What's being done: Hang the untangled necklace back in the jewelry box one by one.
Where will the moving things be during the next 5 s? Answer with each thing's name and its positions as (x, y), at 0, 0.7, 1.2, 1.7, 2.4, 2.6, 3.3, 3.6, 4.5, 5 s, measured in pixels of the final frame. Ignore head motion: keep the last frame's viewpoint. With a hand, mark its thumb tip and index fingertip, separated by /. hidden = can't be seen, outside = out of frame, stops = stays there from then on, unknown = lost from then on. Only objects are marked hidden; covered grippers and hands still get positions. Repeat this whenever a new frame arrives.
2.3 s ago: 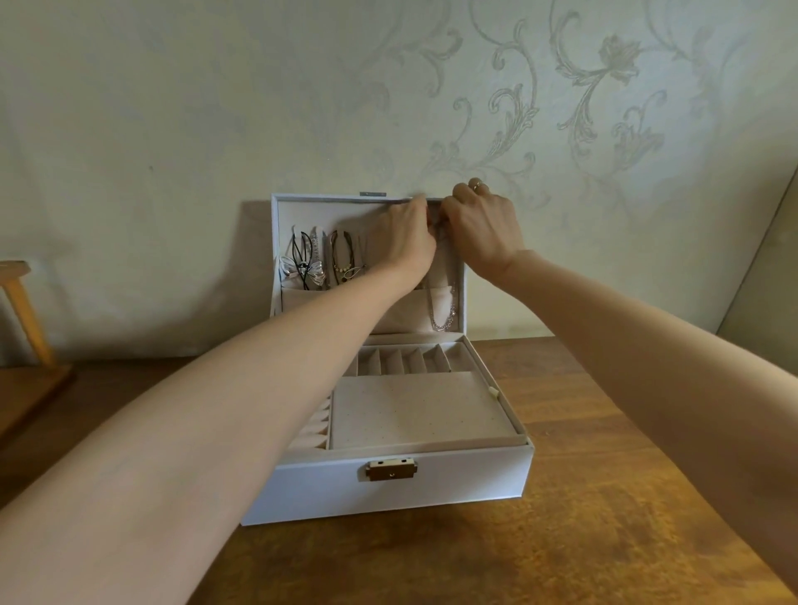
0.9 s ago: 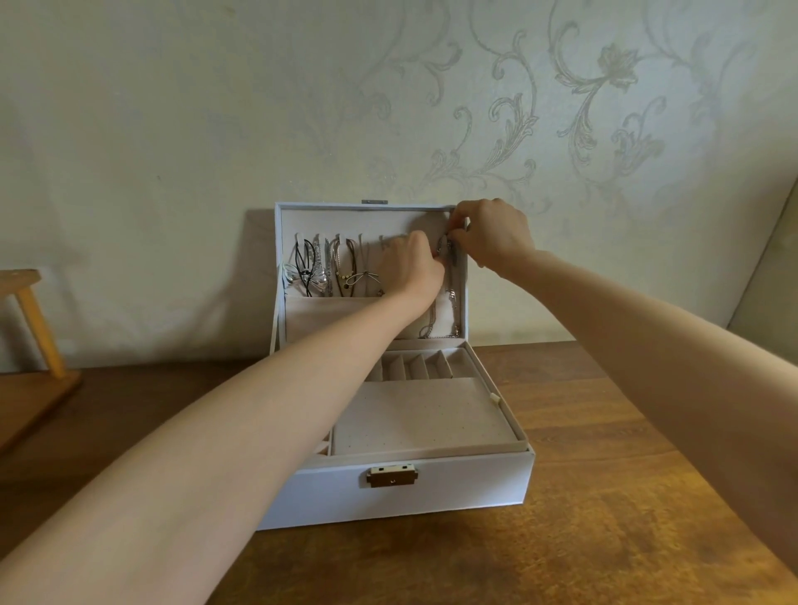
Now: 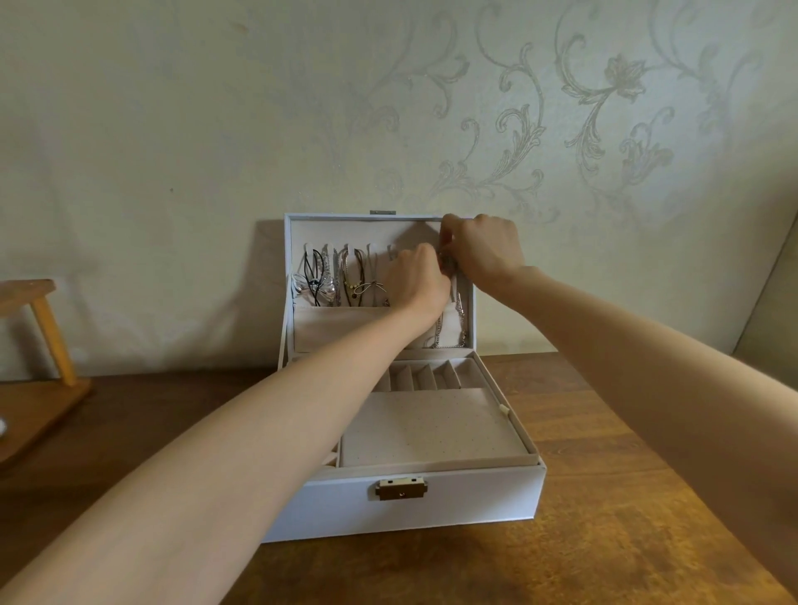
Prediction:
white jewelry box: (391, 378) (391, 378) (391, 378) (391, 378) (391, 378) (391, 378) (391, 378) (391, 378) (400, 369) (478, 399)
silver chain necklace: (453, 303) (454, 278) (456, 274) (448, 276) (449, 274) (447, 273) (592, 327) stops
left hand: (432, 267)/(427, 263) (439, 271)/(444, 277) (438, 279)/(447, 282) (417, 285)/(437, 269) (428, 286)/(427, 290) (431, 288)/(425, 294) (422, 309)/(425, 305) (391, 319)/(399, 309) (266, 432)/(286, 440) (334, 493)/(347, 487)
right hand: (453, 240)/(450, 234) (463, 283)/(460, 301) (450, 266)/(439, 301) (431, 292)/(435, 313) (443, 291)/(450, 302) (444, 287)/(447, 289) (467, 306)/(454, 295) (468, 319)/(452, 301) (523, 419)/(503, 417) (668, 505)/(619, 494)

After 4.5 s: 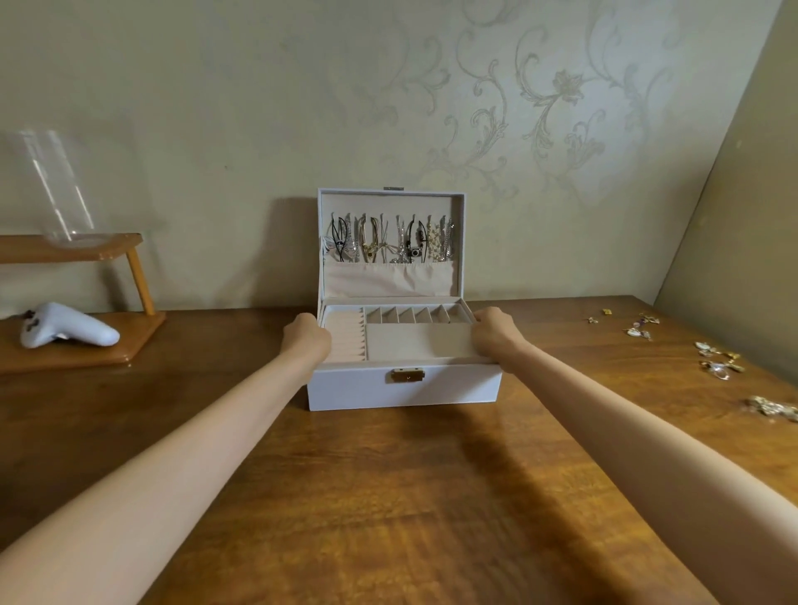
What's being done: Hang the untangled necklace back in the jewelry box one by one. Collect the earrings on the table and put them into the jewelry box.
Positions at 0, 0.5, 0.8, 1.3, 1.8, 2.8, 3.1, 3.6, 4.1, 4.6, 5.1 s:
white jewelry box: (397, 306) (454, 329) (466, 339) (459, 343) (444, 341) stops
pile of gold and pearl earrings: (771, 407) (771, 407) (771, 407) (771, 407) (771, 407) (771, 407) (771, 407) (771, 407) (771, 407) (786, 417) outside
left hand: (308, 336)/(321, 342) (358, 364)/(364, 366) (364, 379)/(365, 373) (426, 376)/(409, 333) (705, 459)/(710, 423) outside outside outside outside (752, 420)/outside (781, 434)/outside
right hand: (480, 332)/(468, 335) (558, 370)/(535, 372) (578, 386)/(547, 387) (581, 382)/(565, 385) (728, 465)/(705, 444) outside outside outside outside outside outside

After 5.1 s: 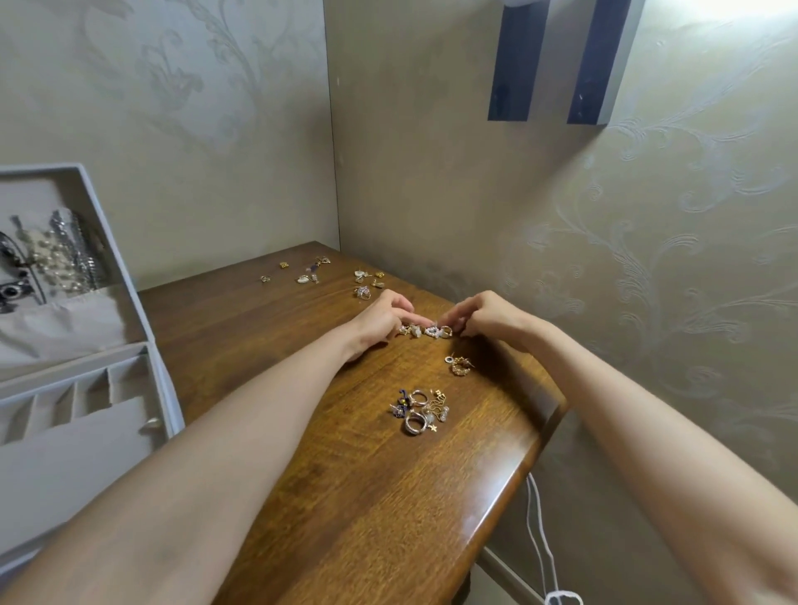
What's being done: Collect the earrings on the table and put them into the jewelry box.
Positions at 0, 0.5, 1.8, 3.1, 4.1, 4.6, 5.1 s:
pile of gold and pearl earrings: (425, 332) (421, 388) (419, 391) (419, 391) (419, 391) (408, 379) (412, 394)
left hand: (391, 335)/(411, 315) (374, 327)/(398, 323) (365, 251)/(363, 262) (329, 286)/(291, 248) (328, 257)/(339, 289) (360, 293)/(364, 318) (433, 448)/(390, 347)
right hand: (473, 334)/(440, 330) (465, 359)/(433, 360) (415, 304)/(388, 281) (331, 273)/(321, 249) (395, 311)/(360, 302) (429, 344)/(399, 334) (453, 392)/(428, 342)

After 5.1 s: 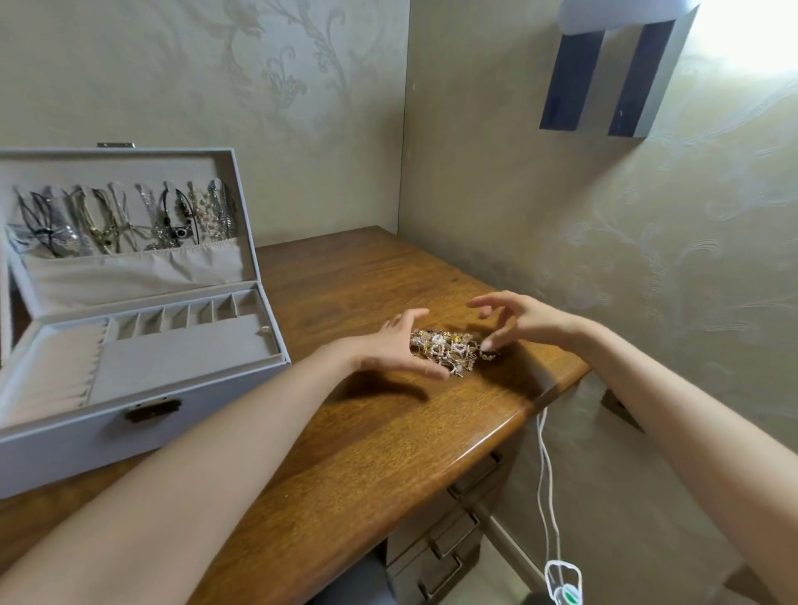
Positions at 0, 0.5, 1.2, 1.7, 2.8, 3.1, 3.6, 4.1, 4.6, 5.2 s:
pile of gold and pearl earrings: (446, 351) (443, 354) (394, 392) (331, 432) (184, 476) (189, 489) stops
small white circle earring: hidden hidden hidden hidden hidden (374, 415) (285, 445) (265, 442) (189, 336) (121, 335)
small white circle earring: hidden hidden hidden hidden (206, 469) (206, 469) (206, 469) (215, 449) (119, 344) (65, 313)
silver band ring: hidden hidden hidden (316, 465) (119, 534) stops
left hand: (457, 378)/(433, 310) (453, 383)/(431, 311) (401, 426)/(381, 343) (333, 492)/(312, 381) (165, 561)/(154, 453) (151, 570)/(192, 500) (241, 433)/(242, 422) (236, 434)/(227, 435) (132, 336)/(124, 334) (79, 314)/(75, 317)
right hand: (480, 349)/(464, 309) (465, 376)/(440, 334) (416, 417)/(393, 370) (345, 470)/(320, 409) (255, 439)/(239, 406) (366, 431)/(364, 388) (285, 449)/(269, 426) (269, 444)/(272, 442) (194, 346)/(198, 335) (137, 332)/(122, 328)

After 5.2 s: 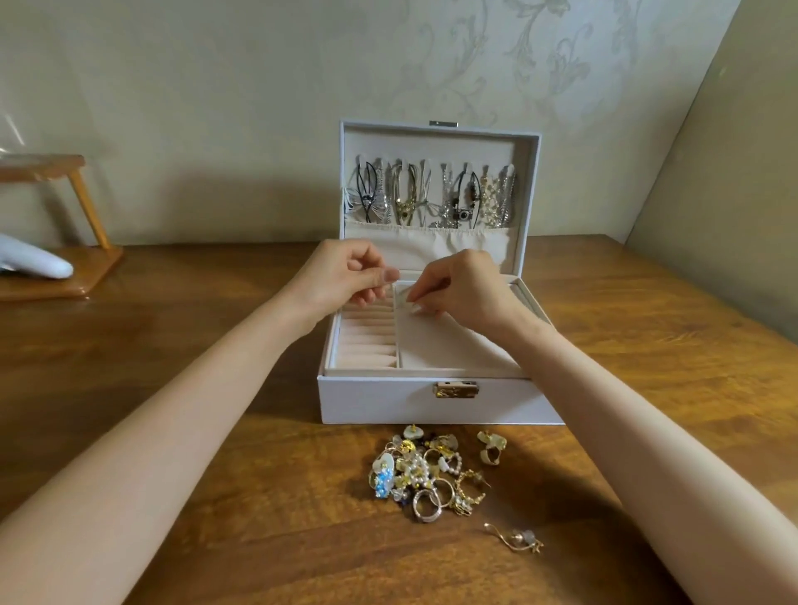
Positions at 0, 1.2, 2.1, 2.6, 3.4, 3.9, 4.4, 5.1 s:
small white circle earring: (411, 303) hidden (415, 317) (415, 313) (420, 309) (413, 316) (413, 319) (413, 323)
small white circle earring: (395, 276) (391, 284) (393, 294) (407, 298) (413, 310) hidden hidden hidden
left hand: (394, 278)/(388, 280) (386, 285)/(391, 280) (387, 296)/(394, 292) (402, 304)/(408, 297) (405, 309)/(417, 311) (374, 304)/(401, 316) (382, 309)/(412, 313) (377, 307)/(409, 310)
right hand: (422, 304)/(412, 297) (428, 298)/(415, 293) (426, 315)/(415, 308) (429, 310)/(417, 304) (424, 302)/(425, 298) (424, 313)/(421, 310) (425, 314)/(424, 314) (422, 322)/(412, 319)

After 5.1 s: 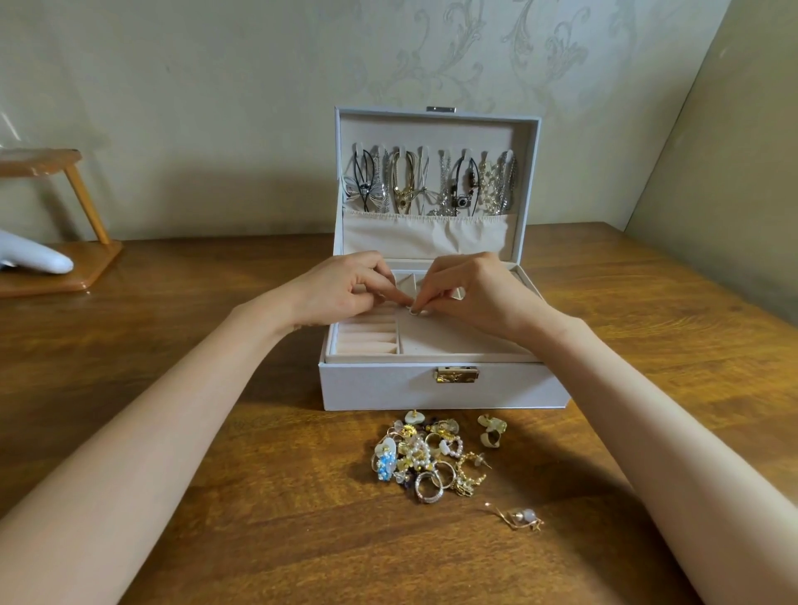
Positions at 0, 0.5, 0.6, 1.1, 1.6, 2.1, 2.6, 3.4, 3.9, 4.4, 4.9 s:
blue flower ring: (385, 462) (385, 462) (385, 462) (385, 462) (401, 431) (388, 401) (387, 401) hidden hidden hidden hidden
silver band ring: (429, 486) (429, 486) (429, 486) (429, 486) (429, 486) (429, 486) (430, 492) (457, 411) (456, 391) (458, 334) (435, 323)
thin gold ring: (443, 474) (443, 474) (443, 474) (443, 474) (443, 474) (443, 474) (443, 474) (443, 474) (446, 466) (395, 322) (387, 305)
left hand: (377, 296)/(409, 298) (390, 291)/(420, 296) (388, 300)/(421, 305) (391, 311)/(420, 291) (372, 398)/(383, 396) (408, 419)/(402, 385) (403, 416)/(395, 391) (444, 471)/(439, 462) (449, 477)/(437, 465) (397, 341)/(392, 335) (383, 306)/(381, 304)
right hand: (422, 309)/(412, 306) (432, 302)/(420, 297) (439, 293)/(428, 288) (388, 450)/(373, 437) (396, 444)/(407, 426) (401, 409)/(411, 383) (430, 512)/(408, 476) (458, 415)/(444, 397) (461, 406)/(438, 389) (451, 348)/(443, 324) (434, 328)/(419, 315)

